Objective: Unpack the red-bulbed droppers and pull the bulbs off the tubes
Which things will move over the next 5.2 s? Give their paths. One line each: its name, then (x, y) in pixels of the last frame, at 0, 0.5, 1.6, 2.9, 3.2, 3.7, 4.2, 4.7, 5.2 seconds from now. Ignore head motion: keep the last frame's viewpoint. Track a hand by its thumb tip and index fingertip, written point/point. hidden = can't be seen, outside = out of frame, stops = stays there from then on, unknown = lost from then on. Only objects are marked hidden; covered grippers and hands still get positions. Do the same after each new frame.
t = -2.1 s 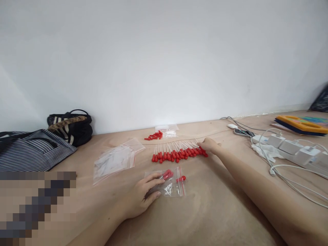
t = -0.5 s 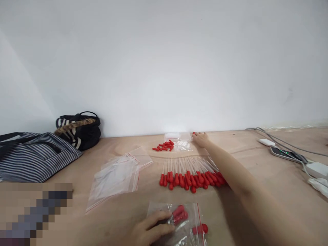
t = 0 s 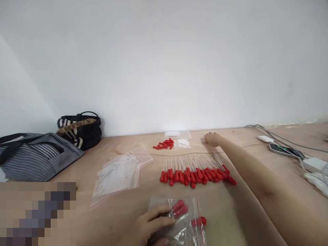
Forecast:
clear zip bag: (175, 220) (182, 228) (184, 229) (183, 229) (182, 229) (179, 223) (181, 228) (182, 228) (183, 231)
red-bulbed dropper: (196, 222) (196, 222) (204, 226) (163, 176) stops
bunch of red-bulbed droppers: (175, 210) (175, 210) (175, 210) (175, 212) (175, 213) (175, 211) (176, 212) (181, 218) (204, 222)
left hand: (170, 245)/(178, 226) (167, 239)/(179, 223) (169, 238)/(179, 218) (166, 230)/(174, 212) (167, 231)/(174, 211) (166, 231)/(174, 211) (167, 230)/(174, 208) (168, 234)/(175, 209) (168, 233)/(175, 211)
right hand: (206, 140)/(205, 141) (227, 159)/(225, 162) (211, 227)/(212, 225) (204, 207)/(202, 209) (186, 225)/(185, 209) (182, 215)/(181, 201) (184, 217)/(187, 209) (185, 239)/(185, 209) (206, 236)/(206, 220)

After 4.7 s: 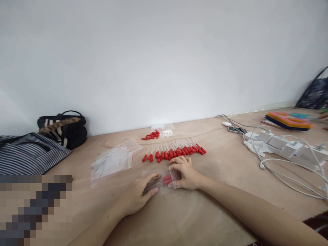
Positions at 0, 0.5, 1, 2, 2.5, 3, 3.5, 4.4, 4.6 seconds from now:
clear zip bag: (165, 182) (166, 183) (165, 183) (109, 161) stops
bunch of red-bulbed droppers: (166, 180) (180, 179) (194, 178) (189, 168) (164, 151) (157, 153) (157, 154) hidden hidden
left hand: (156, 189)/(161, 175) (156, 189)/(161, 176) (155, 190)/(159, 176) (100, 162)/(97, 161) (147, 150)/(149, 148) (149, 152)/(154, 150) (161, 156)/(160, 151) (161, 150)/(163, 147) (161, 146)/(162, 143)
right hand: (168, 190)/(168, 175) (182, 185)/(182, 177) (192, 184)/(196, 181) (187, 170)/(193, 174) (159, 153)/(163, 157) (153, 151)/(155, 150) (185, 152)/(185, 155) (192, 155)/(191, 156) (192, 155)/(191, 156)

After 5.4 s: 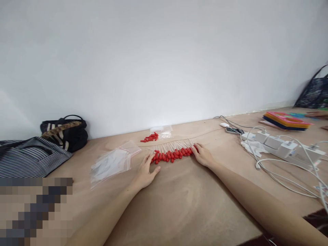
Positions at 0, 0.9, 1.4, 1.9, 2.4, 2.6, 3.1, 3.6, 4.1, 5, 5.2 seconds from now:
red dropper bulb: hidden (161, 141) (161, 147) (166, 161) (158, 174) (159, 176) (160, 176) (155, 174) (128, 158) (125, 161) (125, 161)
clear dropper tube: hidden (154, 142) (153, 150) (159, 168) (163, 173) (164, 175) (165, 175) (165, 172) (162, 163) (172, 151) (172, 151)
left hand: (157, 166)/(155, 155) (155, 140)/(154, 137) (149, 152)/(150, 154) (164, 177)/(164, 171) (162, 176)/(164, 173) (161, 177)/(161, 180) (160, 177)/(160, 182) (157, 175)/(159, 179) (129, 160)/(130, 154) (170, 165)/(170, 154) (171, 164)/(170, 153)
right hand: (193, 147)/(192, 145) (185, 154)/(183, 158) (180, 162)/(177, 158) (168, 169)/(165, 170) (166, 172)/(163, 171) (167, 173)/(166, 176) (168, 174)/(167, 176) (169, 173)/(169, 176) (173, 169)/(165, 164) (178, 158)/(176, 154) (177, 157)/(175, 155)

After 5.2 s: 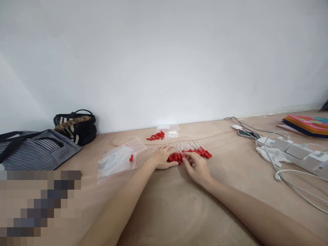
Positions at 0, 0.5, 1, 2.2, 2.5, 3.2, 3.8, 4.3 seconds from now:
clear dropper tube: (181, 153) (172, 151) (167, 153) stops
red dropper bulb: hidden hidden (168, 164) (173, 162) (173, 181) (164, 182) (167, 178) (167, 178)
clear dropper tube: hidden hidden hidden (172, 153) (172, 169) (172, 174) (173, 178) (173, 178)
left hand: (177, 165)/(177, 154) (165, 162)/(167, 155) (154, 171)/(152, 159) (154, 179)/(154, 179) (158, 179)/(158, 181) (162, 183)/(161, 186) (167, 177)/(165, 183) (165, 177)/(165, 184)
right hand: (185, 159)/(182, 156) (176, 154)/(176, 151) (171, 155)/(173, 156) (174, 163)/(173, 162) (172, 181)/(174, 184) (172, 182)/(167, 173) (173, 178)/(173, 179) (173, 178)/(173, 180)

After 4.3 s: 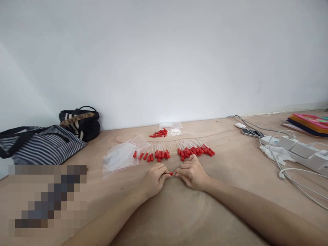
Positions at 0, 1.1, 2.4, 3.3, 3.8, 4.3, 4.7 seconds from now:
red dropper bulb: (170, 174) (135, 154) stops
clear dropper tube: (176, 174) (173, 149) (172, 150) hidden hidden hidden hidden
red dropper bulb: hidden hidden (172, 172) (171, 170) (171, 171) (164, 164) (126, 153)
clear dropper tube: hidden hidden (174, 160) (177, 170) (177, 171) (176, 158) (174, 153)
left hand: (169, 173)/(168, 179) (137, 154)/(134, 153) (171, 168)/(174, 169) (172, 172)/(174, 170) (170, 171)/(169, 178) (161, 164)/(165, 162) (128, 154)/(127, 153)
right hand: (176, 173)/(176, 176) (178, 152)/(172, 151) (173, 179)/(170, 179) (176, 170)/(174, 170) (177, 172)/(177, 174) (184, 163)/(177, 158) (178, 151)/(175, 154)

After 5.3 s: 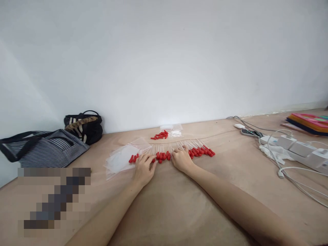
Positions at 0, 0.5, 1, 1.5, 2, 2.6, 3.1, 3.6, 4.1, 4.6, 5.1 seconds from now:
red dropper bulb: hidden hidden (172, 167) (171, 172) (173, 172) (173, 173) (163, 163) (129, 156) (124, 159) stops
clear dropper tube: hidden hidden (178, 165) (177, 171) (179, 173) (179, 173) (177, 162) (176, 153) hidden hidden hidden
red-bulbed dropper: hidden hidden hidden hidden hidden hidden hidden (160, 158) (160, 158) (159, 156) (170, 166)
left hand: (155, 160)/(157, 157) (157, 155)/(159, 154) (165, 171)/(172, 171) (173, 174)/(174, 172) (172, 172)/(171, 177) (171, 172)/(171, 177) (160, 165)/(165, 162) (131, 156)/(129, 156) (150, 159)/(147, 156) (161, 157)/(162, 155) (165, 172)/(168, 168)
right hand: (173, 155)/(173, 158) (186, 169)/(185, 170) (180, 170)/(176, 164) (177, 171)/(176, 172) (178, 172)/(179, 174) (179, 172)/(179, 175) (185, 167)/(177, 162) (180, 152)/(176, 154) (173, 154)/(176, 157) (189, 166)/(186, 168) (181, 169)/(176, 161)

